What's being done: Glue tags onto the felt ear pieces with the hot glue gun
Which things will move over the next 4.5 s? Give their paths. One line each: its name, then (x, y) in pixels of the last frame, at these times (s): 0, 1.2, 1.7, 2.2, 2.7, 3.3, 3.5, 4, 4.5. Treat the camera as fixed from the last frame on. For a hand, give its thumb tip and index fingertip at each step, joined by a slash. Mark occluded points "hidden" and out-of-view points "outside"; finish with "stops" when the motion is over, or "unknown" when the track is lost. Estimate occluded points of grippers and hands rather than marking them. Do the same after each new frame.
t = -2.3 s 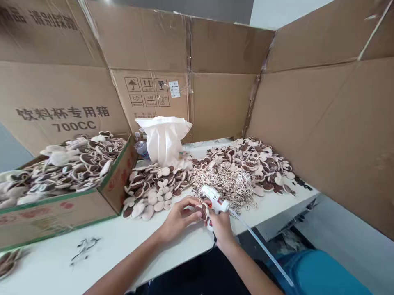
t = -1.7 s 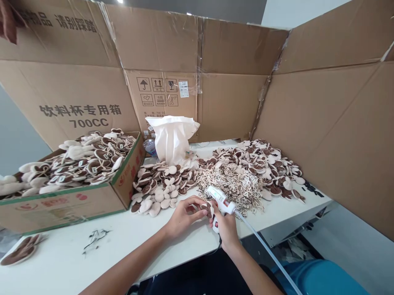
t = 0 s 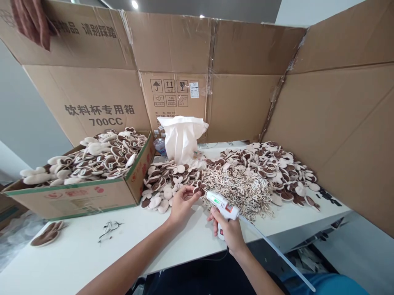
white hot glue gun: (223, 206) (223, 207) (223, 207) (223, 207) (223, 207) (224, 204) (228, 201) (228, 200) (231, 200)
brown and cream felt ear piece: (198, 190) (200, 191) (200, 192) (200, 191) (200, 192) (198, 189) (205, 194) (211, 200) (213, 199)
left hand: (202, 192)/(197, 190) (203, 194)/(199, 192) (203, 193)/(199, 192) (202, 194)/(198, 192) (201, 193)/(198, 192) (201, 190)/(197, 191) (205, 194)/(202, 195) (212, 201)/(208, 201) (213, 203)/(209, 202)
right hand: (212, 206)/(211, 214) (212, 206)/(211, 216) (211, 207)/(212, 219) (212, 207)/(213, 219) (212, 207)/(211, 215) (215, 203)/(214, 212) (219, 199)/(216, 207) (220, 200)/(217, 204) (216, 201)/(219, 204)

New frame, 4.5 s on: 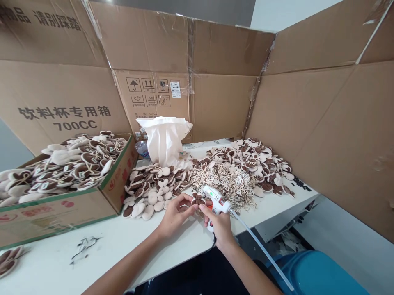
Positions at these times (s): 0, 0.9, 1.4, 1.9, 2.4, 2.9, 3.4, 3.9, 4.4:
left hand: (198, 206)/(195, 205) (191, 200)/(189, 194) (191, 201)/(189, 198) (187, 197)/(186, 196) (187, 196)/(186, 196) (189, 204)/(193, 202) (193, 204)/(196, 202) (194, 204)/(197, 203) (190, 205)/(193, 201)

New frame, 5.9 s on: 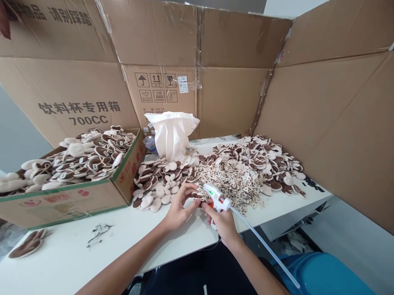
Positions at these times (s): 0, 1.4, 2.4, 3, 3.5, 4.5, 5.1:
left hand: (200, 199)/(198, 189) (200, 201)/(199, 202) (200, 200)/(196, 192) (203, 201)/(204, 202) (201, 200)/(203, 201) (202, 200)/(204, 202) (199, 198)/(198, 201)

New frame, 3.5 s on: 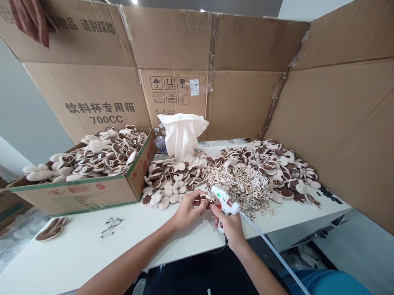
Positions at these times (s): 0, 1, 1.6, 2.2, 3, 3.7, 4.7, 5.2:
brown and cream felt ear piece: (205, 200) (205, 200) (205, 200) (194, 188) stops
left hand: (210, 200)/(211, 202) (210, 201)/(212, 203) (208, 199)/(206, 201) (196, 186)/(195, 189) stops
right hand: (212, 204)/(214, 207) (212, 203)/(215, 207) (212, 204)/(213, 208) (214, 204)/(211, 215) (210, 209)/(209, 221) (210, 208)/(211, 223) (211, 208)/(211, 221) (210, 209)/(211, 218)

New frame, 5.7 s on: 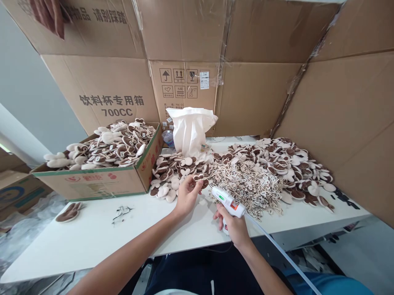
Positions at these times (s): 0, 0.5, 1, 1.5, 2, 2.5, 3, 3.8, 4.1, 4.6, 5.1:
white hot glue gun: (228, 203) (230, 202) (238, 199) (238, 200) (239, 200) (243, 201) stops
brown and cream felt ear piece: (201, 180) (198, 177) (219, 202) (219, 203) (219, 205) (224, 204) stops
left hand: (203, 181)/(202, 183) (201, 179)/(201, 177) (220, 202)/(218, 198) (219, 202)/(220, 198) (210, 186)/(213, 192) (209, 197)/(214, 197) (214, 207)/(219, 205) (212, 201)/(215, 201) (211, 200)/(213, 197) (210, 198)/(213, 199) (214, 200)/(216, 201)
right hand: (217, 203)/(217, 215) (219, 202)/(219, 214) (230, 196)/(225, 201) (224, 197)/(224, 201) (225, 196)/(226, 202) (230, 196)/(231, 199) stops

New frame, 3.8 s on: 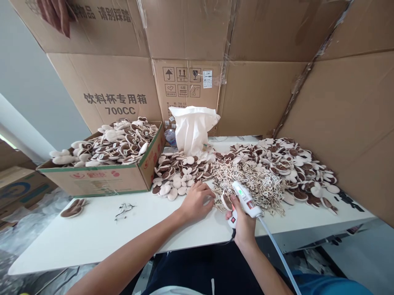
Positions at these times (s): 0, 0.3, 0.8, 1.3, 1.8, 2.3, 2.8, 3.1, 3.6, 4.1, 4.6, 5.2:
left hand: (214, 200)/(216, 199) (212, 199)/(214, 196) (212, 197)/(215, 198) (215, 198)/(217, 200) (212, 198)/(215, 199) (212, 198)/(214, 199) (216, 192)/(216, 192) (215, 193)/(217, 194) (216, 192)/(215, 191) (216, 193)/(215, 190) (217, 196)/(216, 195) (216, 194)/(213, 195)
right hand: (232, 194)/(233, 198) (232, 194)/(233, 199) (232, 194)/(233, 196) (232, 194)/(233, 197) (232, 194)/(233, 196) (232, 194)/(233, 196) (230, 193)/(232, 199) (229, 194)/(230, 200) (226, 194)/(226, 200) stops

